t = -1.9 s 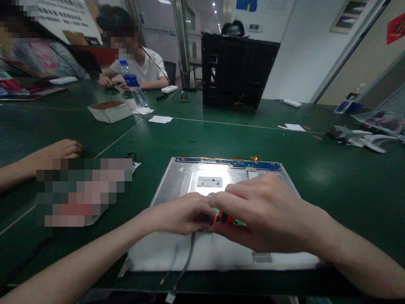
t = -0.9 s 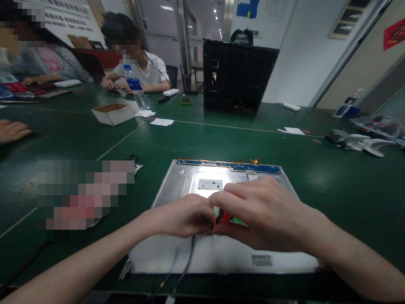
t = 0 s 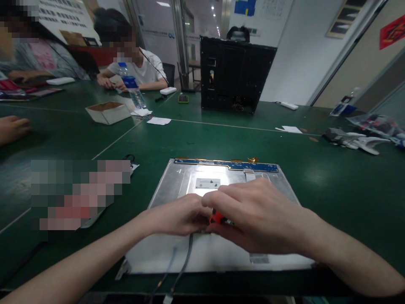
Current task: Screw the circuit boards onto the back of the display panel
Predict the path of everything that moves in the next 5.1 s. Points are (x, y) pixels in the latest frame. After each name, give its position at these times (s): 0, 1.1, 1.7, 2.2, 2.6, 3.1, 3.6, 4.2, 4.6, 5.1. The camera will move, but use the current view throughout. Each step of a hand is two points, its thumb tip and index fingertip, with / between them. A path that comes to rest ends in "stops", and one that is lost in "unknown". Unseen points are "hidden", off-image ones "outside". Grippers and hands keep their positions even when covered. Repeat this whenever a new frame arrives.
orange and black screwdriver: (217, 217) (216, 220) (220, 214) (224, 212) (246, 191) (271, 163) (279, 165) (280, 169) (293, 149) (288, 172)
left hand: (210, 226)/(212, 233) (208, 224)/(213, 231) (206, 229)/(212, 232) (208, 226)/(209, 228) (208, 196)/(207, 199) (210, 182)/(210, 184) (246, 195)/(249, 196) (252, 205)/(252, 203) (248, 201)/(251, 202) (250, 201)/(251, 201)
right hand: (214, 224)/(212, 214) (212, 228)/(212, 215) (223, 222)/(217, 217) (211, 225)/(220, 209) (238, 198)/(237, 188) (271, 163)/(278, 168) (281, 167)/(283, 167) (283, 169)/(284, 169) (303, 142)/(301, 146) (292, 160)/(294, 158)

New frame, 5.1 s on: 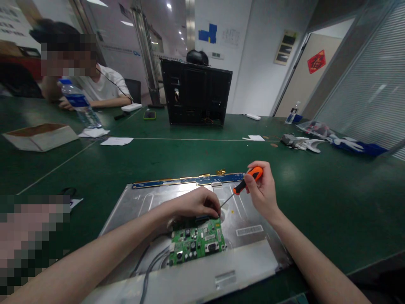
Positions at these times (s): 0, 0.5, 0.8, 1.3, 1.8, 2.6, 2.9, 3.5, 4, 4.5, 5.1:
orange and black screwdriver: (243, 184) (236, 193) (233, 192) (230, 193) (229, 192) (229, 191) (227, 191) (226, 192) (227, 191) stops
right hand: (243, 173)/(249, 169) (234, 187)/(239, 180) (230, 189)/(232, 176) (222, 198)/(228, 179) (224, 199)/(228, 177) (226, 197)/(230, 178) (226, 199)/(228, 175) (230, 198)/(228, 174) (233, 194)/(228, 173) (230, 195)/(230, 176) (231, 196)/(229, 172)

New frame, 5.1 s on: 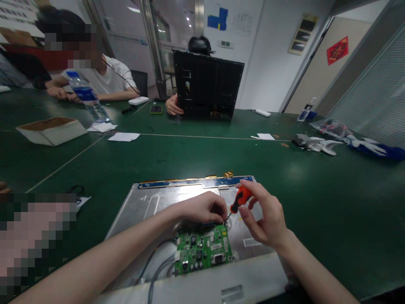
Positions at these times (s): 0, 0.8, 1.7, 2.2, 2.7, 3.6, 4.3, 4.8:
orange and black screwdriver: (238, 202) (241, 210) (238, 206) (238, 211) (240, 204) (238, 200) (239, 199) (240, 204)
right hand: (241, 209)/(241, 184) (239, 207)/(239, 192) (239, 208)/(239, 188) (240, 210)/(237, 194) (226, 196)/(241, 203) (229, 201)/(232, 198) (229, 205)/(233, 196) (226, 208)/(234, 202)

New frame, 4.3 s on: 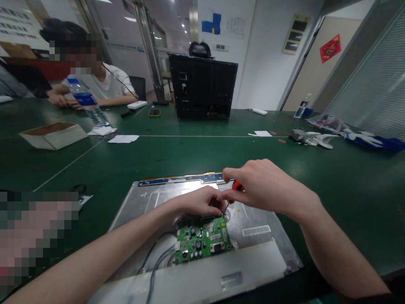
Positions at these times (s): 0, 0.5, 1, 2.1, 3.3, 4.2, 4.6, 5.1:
orange and black screwdriver: (235, 188) (235, 192) (238, 192) (231, 193) (233, 192) (233, 191) (234, 193) (257, 170)
left hand: (220, 217)/(221, 216) (219, 217)/(220, 216) (219, 219)/(222, 217) (220, 218)/(220, 216) (219, 218)/(220, 216) (223, 219)/(222, 217) (220, 218)/(222, 217) (213, 188)/(214, 189)
right hand: (225, 194)/(230, 186) (222, 196)/(230, 191) (229, 193)/(232, 189) (227, 199)/(229, 192) (226, 198)/(231, 192) (226, 194)/(232, 189) (231, 195)/(233, 192) (253, 171)/(258, 168)

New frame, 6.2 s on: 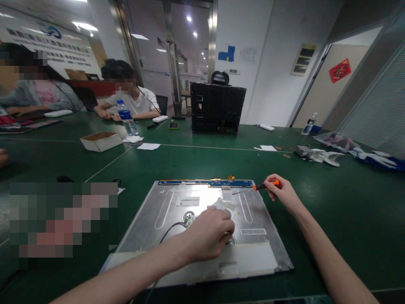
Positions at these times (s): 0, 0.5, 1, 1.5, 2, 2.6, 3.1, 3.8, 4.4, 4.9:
orange and black screwdriver: (261, 186) (256, 188) (262, 178) (252, 206) (249, 212) (247, 215) (245, 217) (241, 217) (239, 216) (239, 214)
left hand: (226, 237)/(225, 243) (225, 243)/(226, 247) (226, 247)/(227, 246) (228, 239)/(227, 245) (225, 248)/(227, 243) (228, 241)/(228, 243) (227, 242)/(228, 244) stops
right hand: (263, 181)/(266, 184) (259, 183)/(263, 186) (266, 163)/(264, 171) (253, 191)/(253, 198) (249, 198)/(250, 204) (245, 210)/(246, 213) (241, 214)/(242, 212) (242, 224)/(234, 202) (239, 222)/(234, 199) (241, 221)/(235, 198)

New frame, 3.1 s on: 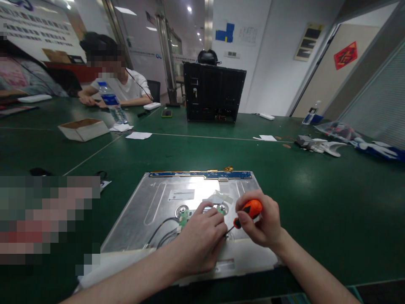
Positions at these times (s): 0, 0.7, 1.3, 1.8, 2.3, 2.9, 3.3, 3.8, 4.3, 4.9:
orange and black screwdriver: (244, 215) (239, 216) (238, 215) (237, 213) (236, 214) (236, 213) (235, 215) (238, 215) stops
right hand: (239, 213)/(240, 210) (240, 224)/(231, 199) (237, 220)/(232, 196) (239, 220)/(232, 195) (240, 222)/(232, 198) (242, 219)/(232, 196) (241, 223)/(234, 201) (237, 219)/(236, 199) (237, 217)/(237, 199) (237, 215)/(237, 197)

